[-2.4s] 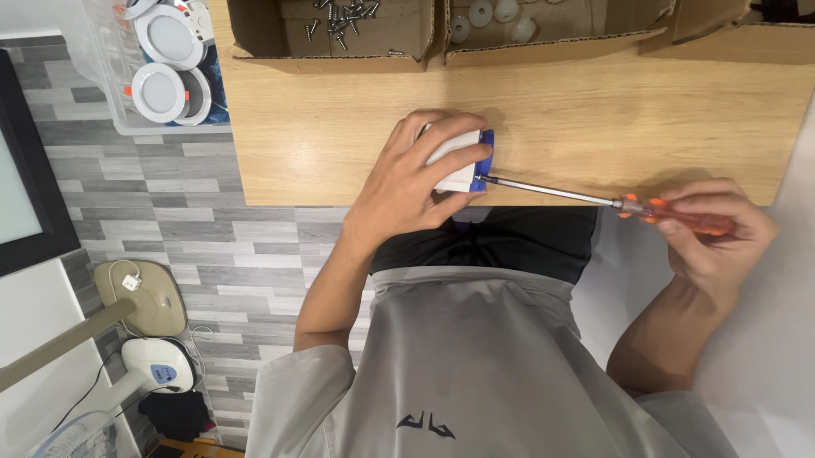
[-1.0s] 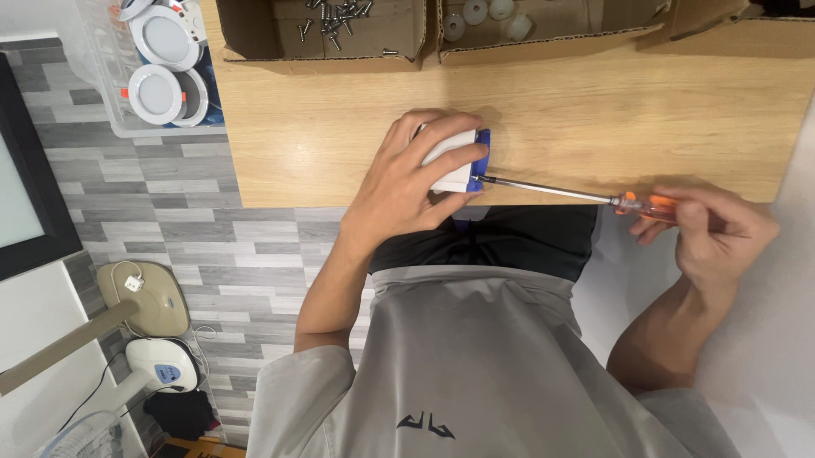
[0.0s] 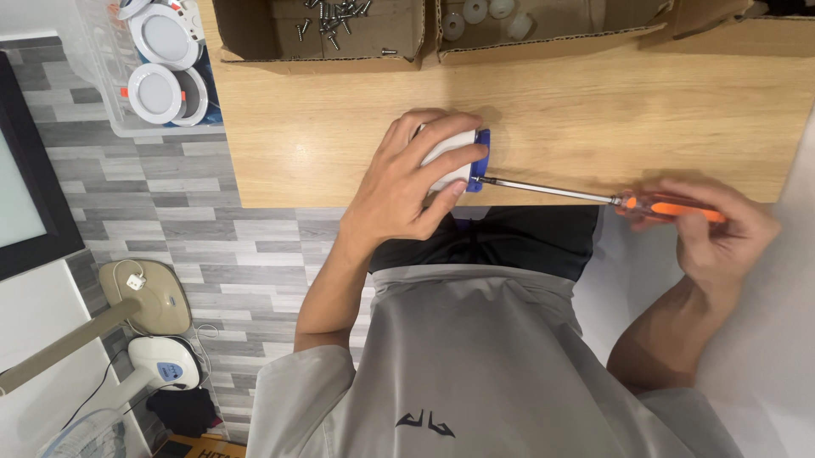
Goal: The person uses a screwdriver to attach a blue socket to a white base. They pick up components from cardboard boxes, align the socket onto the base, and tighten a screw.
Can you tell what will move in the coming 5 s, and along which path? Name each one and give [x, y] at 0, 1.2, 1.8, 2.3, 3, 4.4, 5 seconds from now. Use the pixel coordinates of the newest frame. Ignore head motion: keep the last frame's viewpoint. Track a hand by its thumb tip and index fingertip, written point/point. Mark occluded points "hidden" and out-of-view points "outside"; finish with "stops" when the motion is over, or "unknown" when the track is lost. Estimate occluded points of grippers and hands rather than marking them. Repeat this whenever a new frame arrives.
orange-handled screwdriver: [615, 201] [648, 205] [656, 188] [650, 204] [642, 198] [633, 200] [619, 211]
blue socket with black terminal block: [480, 158] [482, 162] [482, 162] [485, 159] [489, 165] [495, 164] [497, 163]
left hand: [461, 178]/[483, 154] [476, 170]/[458, 165] [472, 171]/[448, 127] [504, 181]/[478, 134] [504, 200]/[478, 172] [502, 192]/[500, 170] [498, 192]/[504, 169]
right hand: [669, 212]/[663, 186] [685, 230]/[711, 232] [714, 216]/[745, 204] [767, 215]/[760, 195] [755, 211]/[751, 192] [746, 205]/[721, 193] [709, 197]/[667, 222]

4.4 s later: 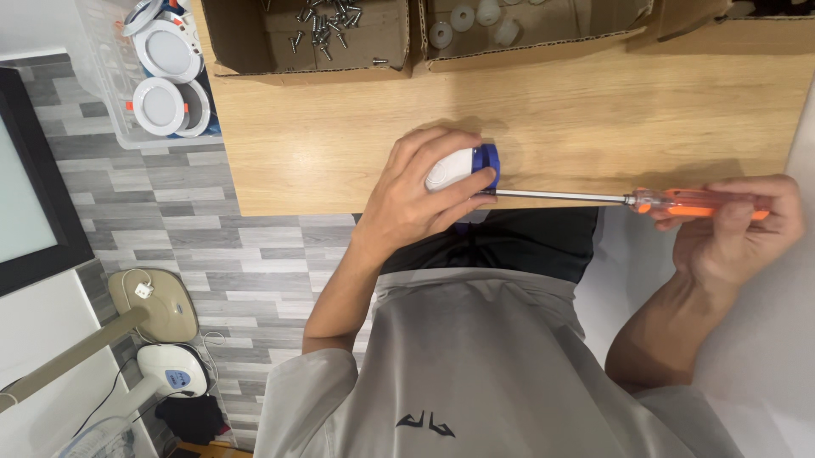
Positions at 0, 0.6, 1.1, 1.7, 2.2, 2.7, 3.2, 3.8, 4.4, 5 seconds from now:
orange-handled screwdriver: [629, 200] [615, 211] [615, 202] stops
right hand: [741, 202]/[718, 191] [704, 195]/[664, 221] [666, 217]/[676, 190] [676, 212]/[670, 195] [683, 193]/[662, 194] [682, 207]/[662, 194] [656, 218]/[677, 208] [665, 216]/[683, 203] [672, 209]/[684, 193] [672, 210]/[679, 196]

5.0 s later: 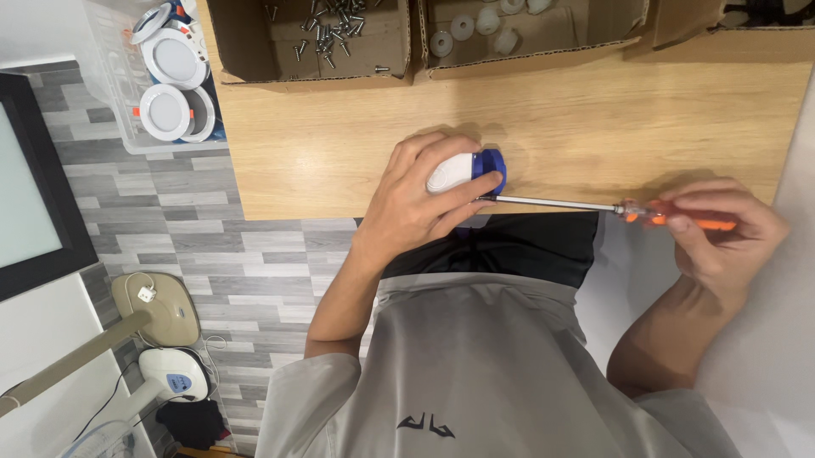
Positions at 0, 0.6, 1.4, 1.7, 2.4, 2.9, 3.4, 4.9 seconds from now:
orange-handled screwdriver: [616, 209] [616, 213] [618, 209] [616, 205] [623, 210] [634, 217] [640, 214] [636, 209]
left hand: [493, 199]/[497, 176] [487, 198]/[496, 177] [485, 196]/[497, 178] [469, 192]/[495, 177] [478, 187]/[494, 175] [493, 199]/[496, 194] [370, 78]/[345, 81] [486, 202]/[472, 190]
right hand: [670, 214]/[677, 200] [674, 213]/[673, 198] [673, 217]/[679, 207] [665, 225]/[673, 198] [679, 228]/[689, 216] [691, 241]/[703, 231] [699, 243]/[709, 230] [728, 226]/[736, 215]

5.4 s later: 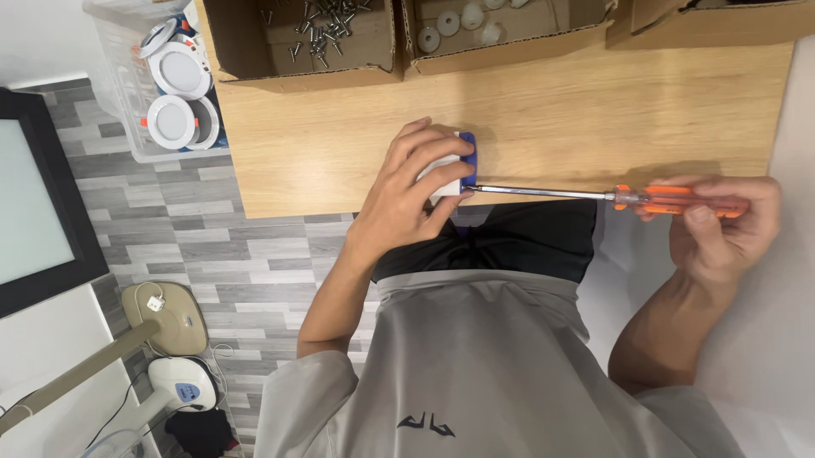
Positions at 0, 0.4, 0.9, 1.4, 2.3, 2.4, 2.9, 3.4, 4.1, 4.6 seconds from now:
orange-handled screwdriver: [611, 196] [609, 196] [632, 203] [743, 324] [700, 276] [685, 257] [655, 233] [628, 228] stops
blue socket with black terminal block: [467, 159] [468, 161] [486, 165] [669, 255] [648, 226] [621, 213] [561, 205] [527, 206] [514, 204] [513, 208]
white plastic socket base: [441, 169] [439, 169] [459, 174] [648, 245] [626, 218] [595, 206] [528, 207] [495, 210] [484, 208] [483, 212]
small metal screw: [467, 187] [468, 188] hidden hidden hidden hidden [531, 188] [496, 197] [488, 203] [487, 205]
left hand: [469, 186]/[470, 173] [467, 186]/[473, 174] [478, 192]/[496, 179] [652, 258]/[672, 257] [634, 245]/[647, 237] [603, 224]/[627, 216] [543, 222]/[558, 216] [519, 226]/[520, 214] [497, 219]/[508, 213] [493, 221]/[505, 217]
right hand: [698, 207]/[708, 192] [692, 202]/[694, 186] [685, 233]/[714, 219] [786, 351]/[778, 337] [766, 321]/[753, 294] [763, 273]/[722, 269] [699, 258]/[723, 246] [678, 238]/[687, 227] [662, 241]/[686, 231] [669, 239]/[681, 228]

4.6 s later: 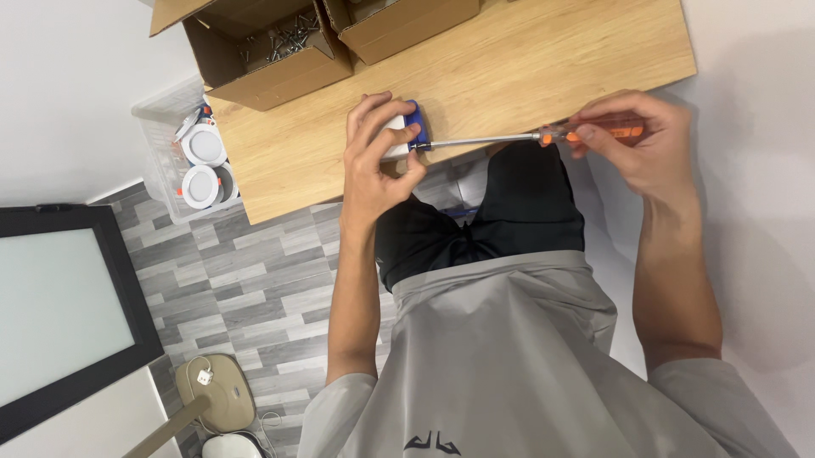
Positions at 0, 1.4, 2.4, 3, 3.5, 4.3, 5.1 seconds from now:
orange-handled screwdriver: [536, 136] [550, 128] [509, 47] [491, 47] [486, 47] [481, 59] [481, 59]
blue socket with black terminal block: [416, 126] [410, 129] [406, 129] [395, 111] [387, 108] outside hidden
white plastic socket base: [393, 136] [389, 139] [377, 138] [381, 119] [405, 113] [397, 113] [397, 113]
left hand: [413, 150]/[416, 140] [419, 141]/[415, 134] [364, 93]/[353, 80] [427, 137]/[398, 79] [426, 133]/[407, 85] [498, 38]/outside unknown
right hand: [576, 130]/[583, 117] [591, 134]/[604, 123] [540, 52]/[550, 38] [512, 61]/[519, 45] [514, 61]/[516, 45] outside outside

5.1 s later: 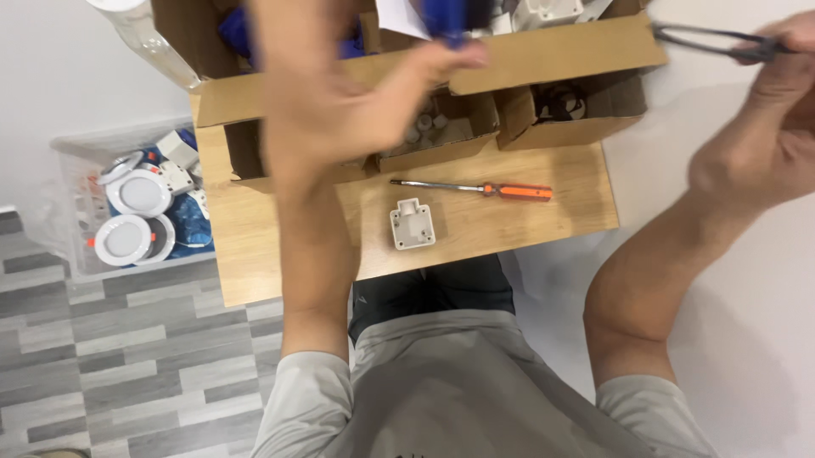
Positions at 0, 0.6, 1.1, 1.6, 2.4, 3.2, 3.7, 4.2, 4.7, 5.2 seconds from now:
orange-handled screwdriver: [476, 188] [476, 188] [479, 182] [489, 148] [517, 58] [541, 15] [512, 57] [550, 64] [555, 43] [491, 29]
right hand: [794, 44]/[761, 35] [611, 109]/[606, 109] [470, 185]/[470, 172] [613, 137]/[595, 156] [540, 32]/[509, 34] outside/[504, 13] [528, 33]/[488, 34] [561, 52]/[535, 48] [587, 17]/[517, 35] outside/[469, 19]

